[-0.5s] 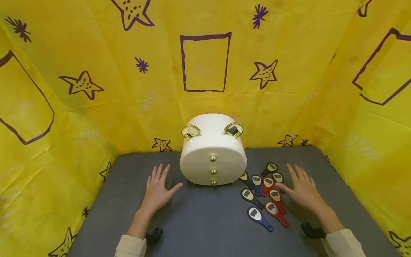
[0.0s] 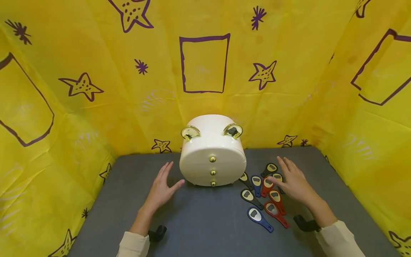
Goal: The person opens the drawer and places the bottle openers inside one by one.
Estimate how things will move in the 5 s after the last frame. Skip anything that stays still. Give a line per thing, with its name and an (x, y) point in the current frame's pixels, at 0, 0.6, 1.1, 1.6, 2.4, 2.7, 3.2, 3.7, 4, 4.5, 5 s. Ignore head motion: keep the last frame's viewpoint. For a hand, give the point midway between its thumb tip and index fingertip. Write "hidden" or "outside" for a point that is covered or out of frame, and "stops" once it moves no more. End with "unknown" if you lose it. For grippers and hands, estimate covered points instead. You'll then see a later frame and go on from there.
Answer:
white arched drawer with gold knob: (213, 157) (213, 157) (213, 157) (213, 157) (212, 157) (212, 161) (213, 170) (214, 176) stops
left hand: (175, 172) (175, 163) (176, 154) (179, 147) (183, 147) (183, 148) stops
right hand: (273, 168) (261, 165) (249, 164) (229, 163) (207, 163) (208, 168) (209, 183) (211, 197) (212, 200) (243, 202) (275, 178)

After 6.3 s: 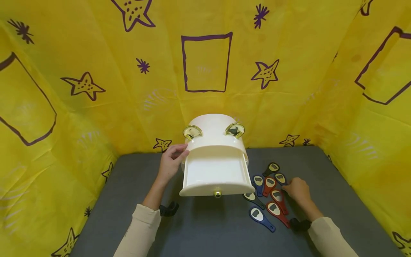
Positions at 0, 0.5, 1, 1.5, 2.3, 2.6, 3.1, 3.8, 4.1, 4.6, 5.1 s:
blue bottle opener: (283, 182) (286, 173) (281, 151) (262, 144) (213, 162) (209, 169) (204, 174) stops
right hand: (287, 190) (288, 180) (284, 157) (266, 152) (218, 169) (213, 174) (215, 160) (261, 151) (265, 161) (269, 173) (271, 174)

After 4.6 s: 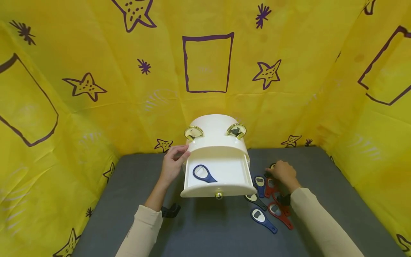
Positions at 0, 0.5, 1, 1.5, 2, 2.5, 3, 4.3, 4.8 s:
black bottle opener: (272, 169) (271, 167) (271, 167) (275, 162) (273, 147) (266, 142) (260, 138) (219, 160) (215, 164)
right hand: (271, 173) (272, 174) (273, 175) (277, 171) (274, 153) (269, 149) (263, 147) (226, 168) (220, 167)

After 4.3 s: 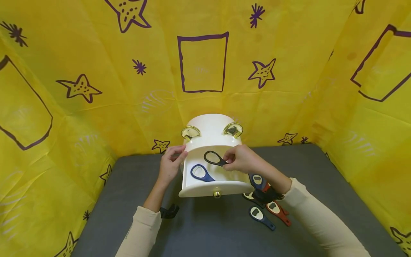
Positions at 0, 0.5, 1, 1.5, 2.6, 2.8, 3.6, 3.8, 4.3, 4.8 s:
red bottle opener: (280, 200) (280, 200) (280, 200) (280, 200) (278, 198) (278, 197) (284, 198) (284, 198) (280, 182) (270, 166)
right hand: (223, 167) (217, 166) (240, 157) (259, 168) (277, 199) (277, 198) (290, 209) (290, 209) (286, 192) (275, 176)

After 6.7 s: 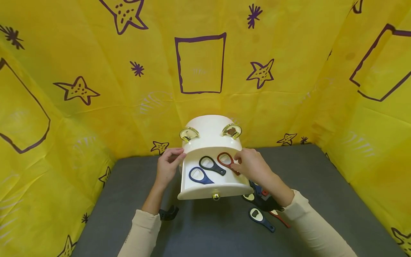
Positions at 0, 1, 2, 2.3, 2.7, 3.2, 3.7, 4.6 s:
white arched drawer with gold knob: (213, 178) (213, 178) (213, 178) (213, 178) (214, 178) (212, 166) (212, 158) (212, 157)
right hand: (232, 165) (238, 167) (224, 203) (214, 205) (210, 203) (208, 178) (208, 166) (209, 177)

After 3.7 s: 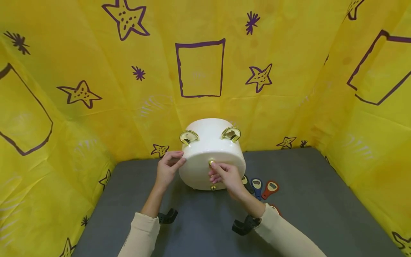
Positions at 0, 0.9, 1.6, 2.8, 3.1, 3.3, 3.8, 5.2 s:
white rectangular drawer with gold knob: (206, 176) (211, 176) (214, 182) (214, 191) stops
right hand: (208, 168) (208, 180) (212, 198) (212, 214) (217, 218) (230, 225) (262, 194) (272, 194)

